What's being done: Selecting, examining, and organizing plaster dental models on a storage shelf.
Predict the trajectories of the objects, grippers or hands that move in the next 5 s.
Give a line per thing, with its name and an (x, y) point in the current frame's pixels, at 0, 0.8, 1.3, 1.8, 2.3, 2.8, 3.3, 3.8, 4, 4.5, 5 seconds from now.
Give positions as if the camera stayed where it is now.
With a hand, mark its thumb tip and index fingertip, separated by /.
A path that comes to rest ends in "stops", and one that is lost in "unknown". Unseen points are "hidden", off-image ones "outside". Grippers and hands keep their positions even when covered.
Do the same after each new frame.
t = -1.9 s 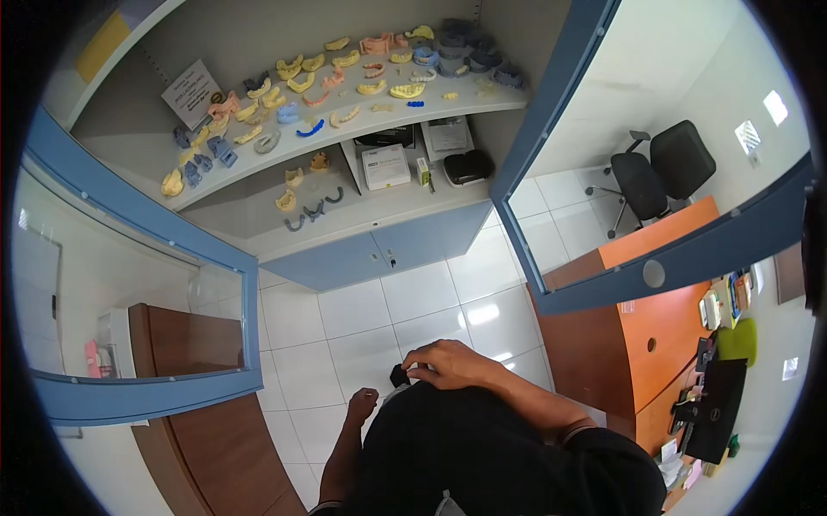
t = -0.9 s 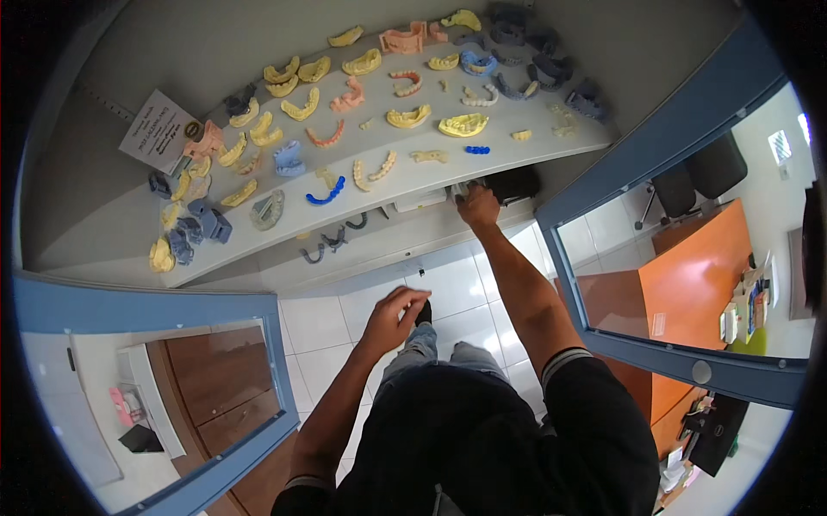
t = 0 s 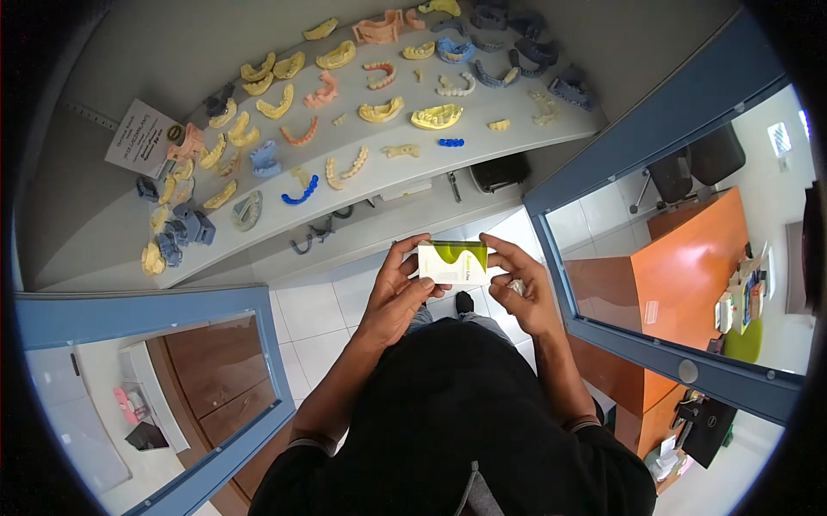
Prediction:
small white and green box: (452, 263) (441, 261) (439, 269) (450, 263) (452, 266) (451, 263) (453, 261) (448, 259) (439, 265) (450, 193) (439, 174)
left hand: (433, 283)/(427, 237) (418, 281)/(412, 249) (424, 296)/(402, 238) (438, 307)/(413, 248) (450, 306)/(436, 257) (452, 305)/(433, 254) (449, 302)/(432, 251) (433, 295)/(431, 244) (418, 294)/(423, 245) (419, 303)/(398, 253) (411, 303)/(386, 253)
right hand: (495, 288)/(486, 236) (466, 282)/(468, 234) (463, 293)/(466, 235) (472, 271)/(468, 231) (472, 266)/(461, 235) (472, 263)/(460, 233) (473, 263)/(462, 232) (462, 268)/(466, 242) (452, 274)/(454, 259) (443, 206)/(460, 200) (431, 186)/(450, 171)

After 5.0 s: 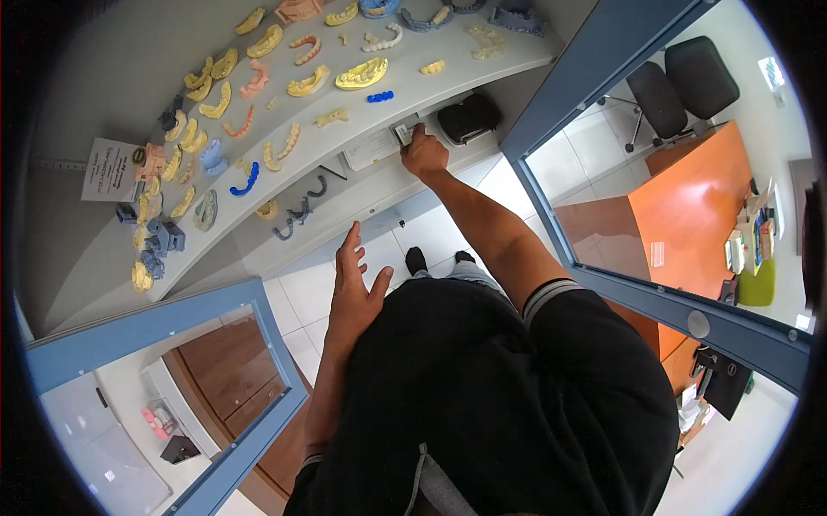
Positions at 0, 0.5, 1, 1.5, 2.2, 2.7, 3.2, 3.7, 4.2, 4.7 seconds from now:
blue-gray full-jaw dental model: (165, 233) (165, 233) (165, 233) (165, 233) (165, 233) (165, 233) (165, 233) (165, 233) (176, 218) (169, 219)
left hand: (387, 273)/(354, 225) (403, 263)/(379, 220) (457, 247)/(452, 257) (489, 253)/(485, 267) (485, 242)/(479, 225) (490, 257)/(486, 246) (463, 290)/(462, 280) (370, 391)/(372, 378) (351, 410)/(353, 396) (355, 389)/(359, 376)
right hand: (402, 149)/(420, 131) (406, 194)/(412, 180) (473, 257)/(462, 271) (509, 269)/(493, 278) (530, 280)/(525, 271) (540, 290)/(537, 279) (508, 302)/(508, 288) (247, 279)/(239, 260) (193, 222)/(175, 202) (187, 219)/(173, 201)

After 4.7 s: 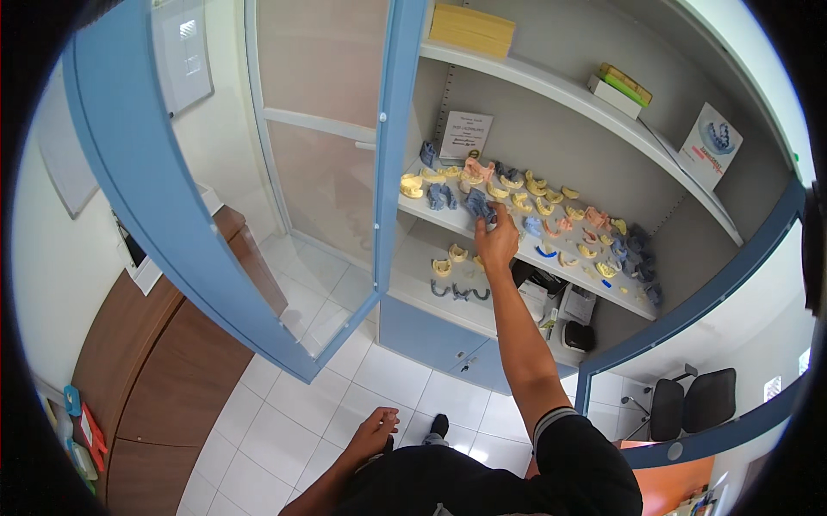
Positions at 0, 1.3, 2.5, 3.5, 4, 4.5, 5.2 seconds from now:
blue-gray full-jaw dental model: (479, 206) (486, 289) (492, 291) (484, 235) (470, 213) stops
left hand: (392, 416)/(396, 412) (475, 269)/(482, 272) (478, 309)/(476, 288) (478, 264)/(472, 249) (472, 234)/(463, 226) (477, 243)/(474, 231) (490, 250)/(478, 230)
right hand: (482, 220)/(490, 206) (529, 311)/(539, 287) (501, 295)/(507, 273) (493, 243)/(498, 236) (479, 216)/(482, 204) (491, 200)/(485, 193) (503, 224)/(501, 216)

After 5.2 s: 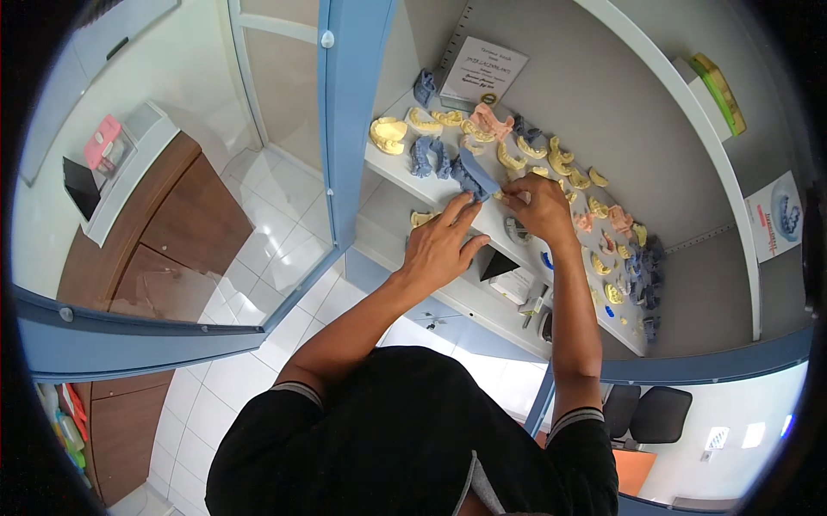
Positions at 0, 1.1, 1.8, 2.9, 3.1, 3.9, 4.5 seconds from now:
left hand: (485, 239)/(475, 206) (495, 238)/(485, 200) (491, 251)/(487, 204) (470, 222)/(481, 199) (472, 219)/(483, 196) (464, 181)/(479, 157) (470, 174)/(478, 157)
right hand: (509, 201)/(509, 189) (495, 185)/(497, 164) (503, 187)/(507, 163) (461, 401)/(461, 400) (468, 405)/(469, 408) (466, 398)/(465, 399) (466, 399)/(466, 400)

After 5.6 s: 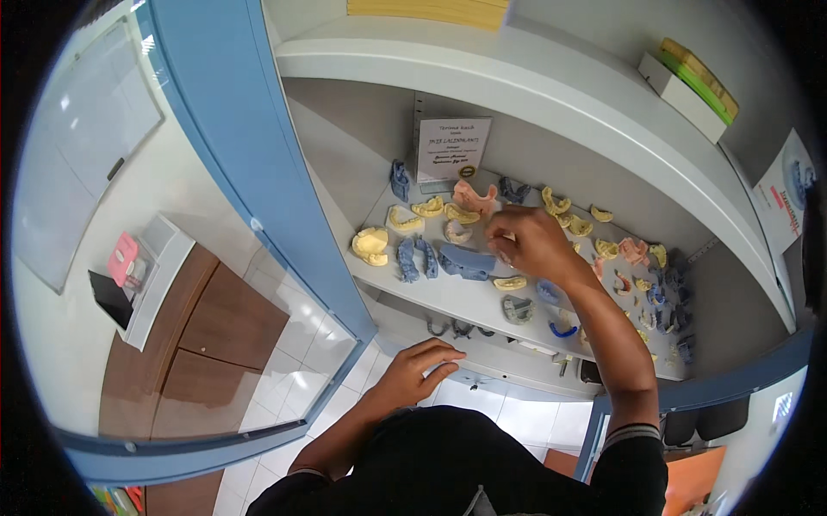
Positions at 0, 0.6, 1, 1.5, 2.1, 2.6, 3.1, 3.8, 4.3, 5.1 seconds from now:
blue-gray full-jaw dental model: (467, 262) (467, 262) (467, 262) (467, 251) (464, 243) stops
pink and white denture model: (457, 232) (452, 230) (459, 222) (520, 242) (503, 271) (460, 282) stops
left hand: (453, 366)/(462, 354) (463, 359)/(467, 330) (493, 336)/(481, 296) (495, 309)/(475, 269) (487, 309)/(472, 276) (446, 329)/(442, 311) (445, 330)/(443, 312) (443, 364)/(453, 351) (468, 420)/(478, 407) outside/(516, 512)
right hand: (497, 243)/(494, 235) (472, 239)/(463, 231) (476, 232)/(470, 223) (543, 253)/(537, 242) (526, 278)/(517, 269) (483, 291)/(471, 285) (486, 292)/(474, 283) (449, 394)/(453, 394) (467, 435)/(468, 436) outside

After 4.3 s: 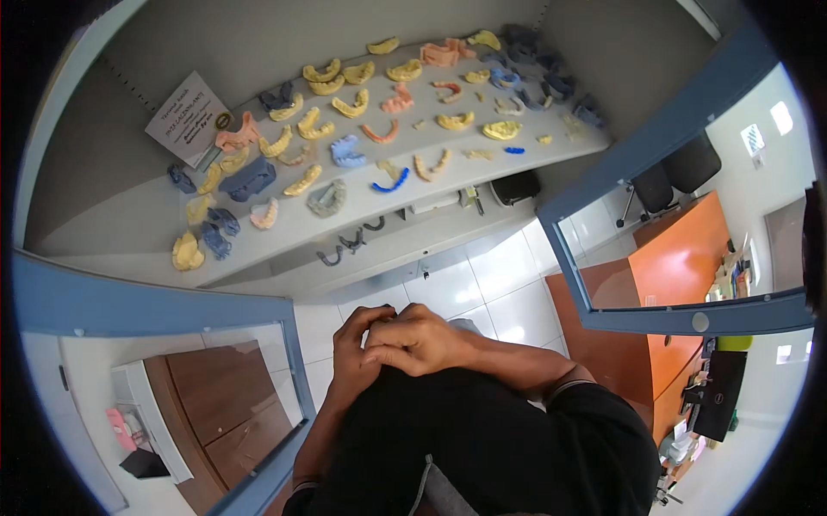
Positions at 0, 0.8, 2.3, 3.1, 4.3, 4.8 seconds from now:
left hand: (387, 331)/(387, 311) (542, 384)/(533, 376) (493, 423)/(478, 407) (517, 390)/(501, 375) (430, 343)/(422, 322) (361, 256)/(354, 252)
right hand: (370, 358)/(377, 355) (549, 384)/(544, 377) (500, 425)/(494, 417) (528, 390)/(520, 382) (468, 218)/(467, 212) (450, 324)/(450, 316)

